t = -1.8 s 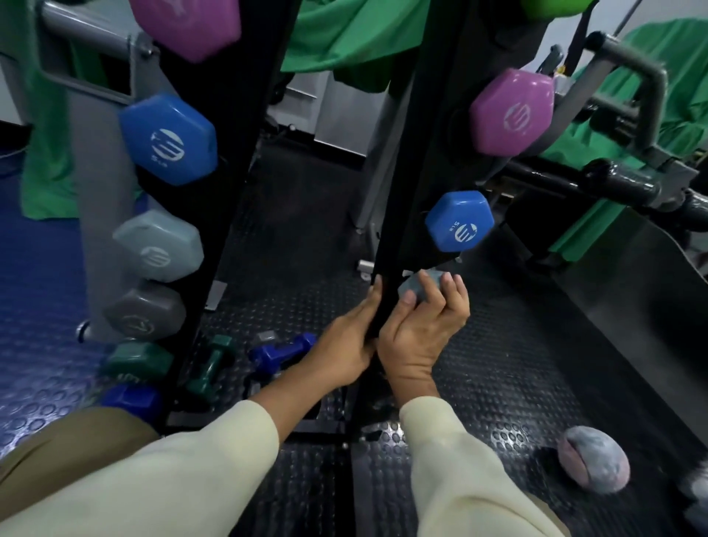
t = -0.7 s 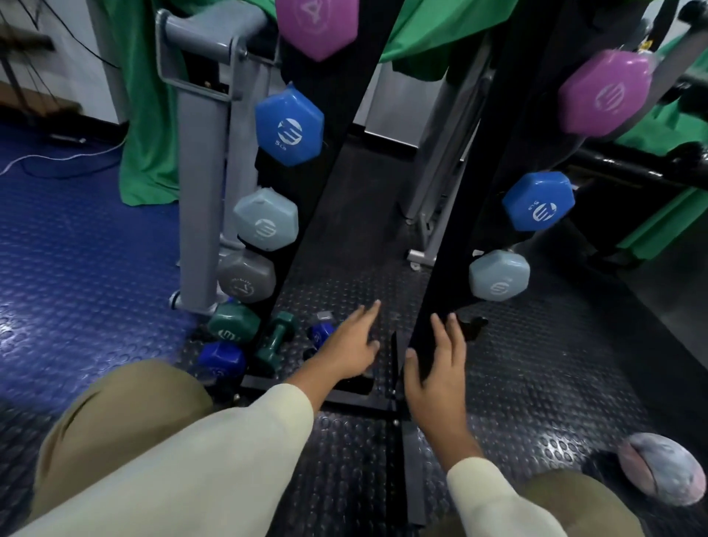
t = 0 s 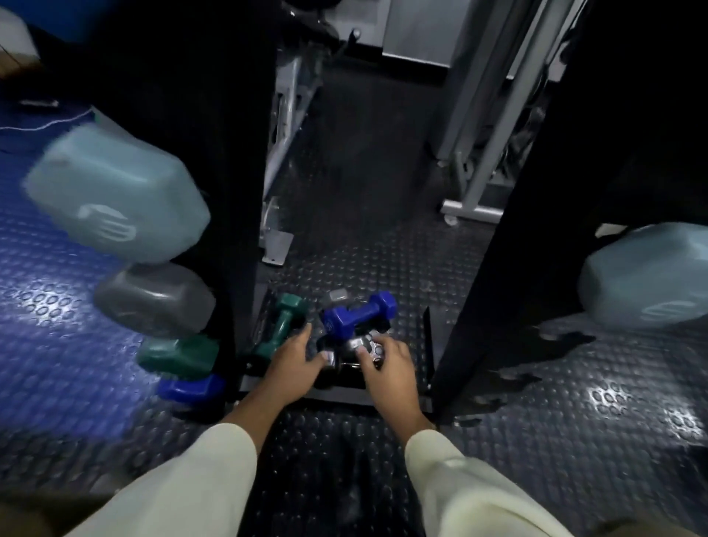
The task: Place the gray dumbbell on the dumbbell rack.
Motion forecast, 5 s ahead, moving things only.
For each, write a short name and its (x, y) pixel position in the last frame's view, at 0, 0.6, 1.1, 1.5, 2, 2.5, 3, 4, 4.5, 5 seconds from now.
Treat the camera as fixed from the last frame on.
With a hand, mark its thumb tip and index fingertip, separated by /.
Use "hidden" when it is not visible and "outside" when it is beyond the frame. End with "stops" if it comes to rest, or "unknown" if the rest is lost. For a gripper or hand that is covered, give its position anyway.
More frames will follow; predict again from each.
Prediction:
gray dumbbell: (340, 301) (340, 301) (340, 301) (340, 301) (340, 301) (340, 301) (340, 301) (345, 310) (343, 306) (330, 332)
dark blue dumbbell: (358, 316) (361, 308) (362, 306) (382, 306) (384, 320) (384, 316) (396, 317) (366, 319) stops
left hand: (327, 350)/(310, 320) (310, 336)/(303, 315) (296, 338)/(289, 316) (316, 344)/(311, 328) (333, 359)/(330, 350) (336, 364)/(328, 341) (333, 356)/(329, 337) (353, 352)/(365, 332) (357, 344)/(355, 327) (355, 347)/(349, 346)
right hand: (359, 347)/(371, 338) (331, 332)/(344, 307) (337, 325)/(338, 303) (388, 312)/(385, 291) (370, 346)/(400, 327) (362, 346)/(379, 324) (383, 344)/(401, 323) (363, 377)/(390, 353) (360, 376)/(396, 347) (345, 390)/(375, 360)

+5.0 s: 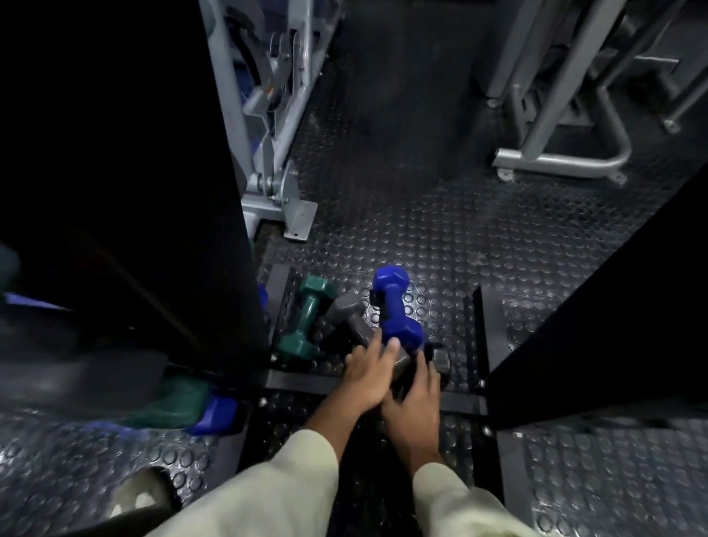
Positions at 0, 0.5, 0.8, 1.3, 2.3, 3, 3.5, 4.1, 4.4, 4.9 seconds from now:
gray dumbbell: (362, 330) (374, 336) (374, 335) (369, 349) (429, 494) outside outside outside outside outside
left hand: (394, 344)/(386, 339) (374, 303)/(353, 285) (363, 311)/(355, 292) (344, 330)/(328, 319) (359, 512)/(284, 449) outside/(607, 499) outside outside unknown
right hand: (383, 393)/(417, 356) (372, 367)/(403, 354) (379, 361)/(403, 354) (392, 359)/(416, 339) outside/(588, 441) outside unknown

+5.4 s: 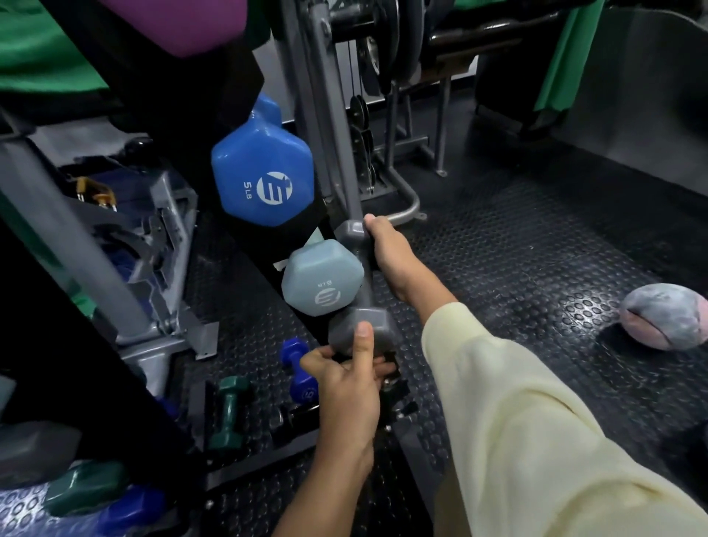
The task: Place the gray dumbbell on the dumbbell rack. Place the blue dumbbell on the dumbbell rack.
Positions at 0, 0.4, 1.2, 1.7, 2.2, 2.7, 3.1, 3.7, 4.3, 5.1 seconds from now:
gray dumbbell: (362, 297) (358, 317) (347, 330) (360, 321) (356, 322) (363, 316) (360, 317) (359, 324) (361, 337) (361, 337)
left hand: (368, 326)/(345, 337) (347, 317)/(360, 331) (259, 242)/(308, 244) (266, 243)/(307, 248) (258, 248)/(307, 257) (293, 292)/(280, 275) (301, 300)/(254, 254) (294, 353)/(264, 296) (234, 472)/(224, 454) (248, 412)/(227, 414)
right hand: (364, 211)/(354, 230) (327, 238)/(321, 260) (352, 308)/(372, 292) (334, 305)/(365, 319) (323, 314)/(366, 318) (319, 327)/(361, 327) (308, 326)/(367, 319) (303, 348)/(370, 334) (291, 452)/(323, 429) (280, 396)/(314, 376)

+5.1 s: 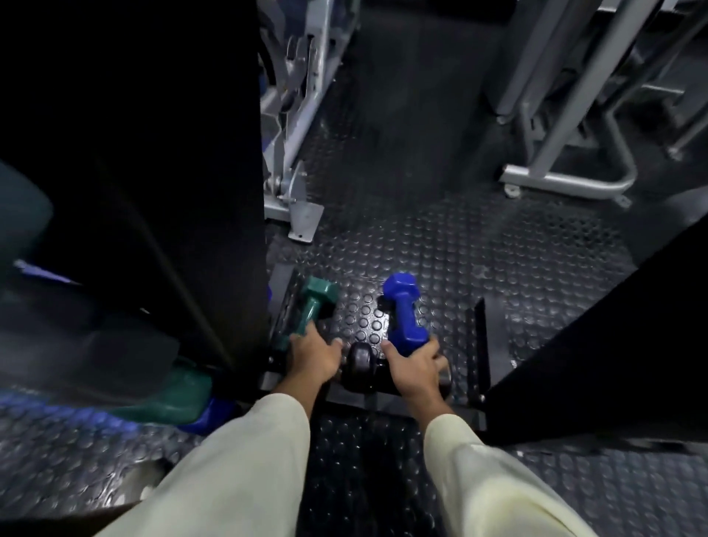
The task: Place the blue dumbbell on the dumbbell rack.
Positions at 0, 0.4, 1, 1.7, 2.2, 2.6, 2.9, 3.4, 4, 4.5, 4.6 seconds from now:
dark blue dumbbell: (405, 313) (407, 305) (411, 309) (385, 406) (391, 457) (392, 446) (406, 478) outside (675, 496) (641, 488) (639, 489)
left hand: (340, 340)/(312, 325) (321, 347)/(288, 333) (333, 351)/(308, 338) (389, 359)/(353, 326) (354, 449)/(335, 444) (359, 456)/(339, 419) (371, 490)/(350, 450) (517, 531)/(476, 470) (617, 519)/(566, 481) (613, 478)/(563, 462) (611, 481)/(572, 471)
right hand: (385, 344)/(429, 340) (383, 334)/(424, 335) (393, 341)/(415, 337) (383, 460)/(396, 436) (420, 476)/(436, 441) (411, 456)/(429, 436) (428, 474)/(451, 454) (606, 531)/(626, 516) outside/(700, 385) (672, 377)/(663, 378) (665, 378)/(656, 372)

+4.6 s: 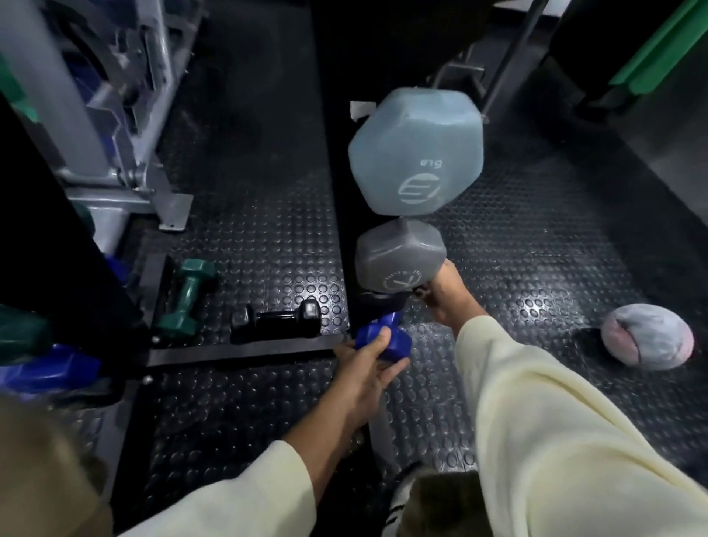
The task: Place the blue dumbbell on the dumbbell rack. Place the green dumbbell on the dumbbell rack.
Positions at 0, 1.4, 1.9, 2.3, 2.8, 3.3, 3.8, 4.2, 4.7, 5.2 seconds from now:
dark green dumbbell: (187, 298) (187, 298) (187, 298) (187, 298) (187, 294) (190, 290) (193, 295) (222, 320) (248, 366) (304, 341)
left hand: (389, 333)/(373, 337) (351, 256)/(355, 266) (323, 302)/(320, 298) (233, 308)/(224, 309) (198, 310)/(170, 313) (198, 310)/(175, 314) (203, 312)/(191, 313) (207, 350)/(197, 333) (209, 400)/(197, 365) (262, 372)/(232, 318)
right hand: (414, 261)/(406, 258) (368, 332)/(404, 342) (370, 321)/(404, 340) (308, 347)/(333, 361) (283, 380)/(278, 391) (274, 389)/(272, 393) (265, 370)/(260, 373) (275, 317)/(282, 326) (266, 362)/(288, 343) (337, 355)/(370, 328)

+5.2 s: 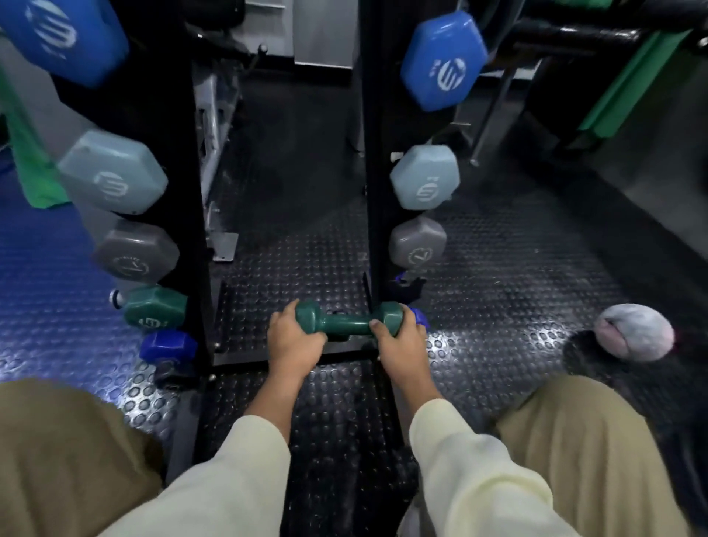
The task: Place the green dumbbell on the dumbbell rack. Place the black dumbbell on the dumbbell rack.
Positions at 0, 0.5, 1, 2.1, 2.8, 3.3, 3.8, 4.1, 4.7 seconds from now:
dark green dumbbell: (347, 322) (419, 281) (408, 285) (423, 259) (409, 279) (414, 280) (411, 288) (406, 288) (413, 287)
left hand: (323, 337)/(299, 301) (406, 304)/(372, 280) (415, 314)/(381, 309) unknown
right hand: (376, 320)/(397, 305) (451, 261)/(462, 250) (441, 273)/(456, 266) (418, 268)/(429, 281) (391, 281)/(429, 273) (406, 273)/(423, 270) (387, 303)/(436, 276) (384, 300)/(419, 278) (394, 283)/(428, 284)

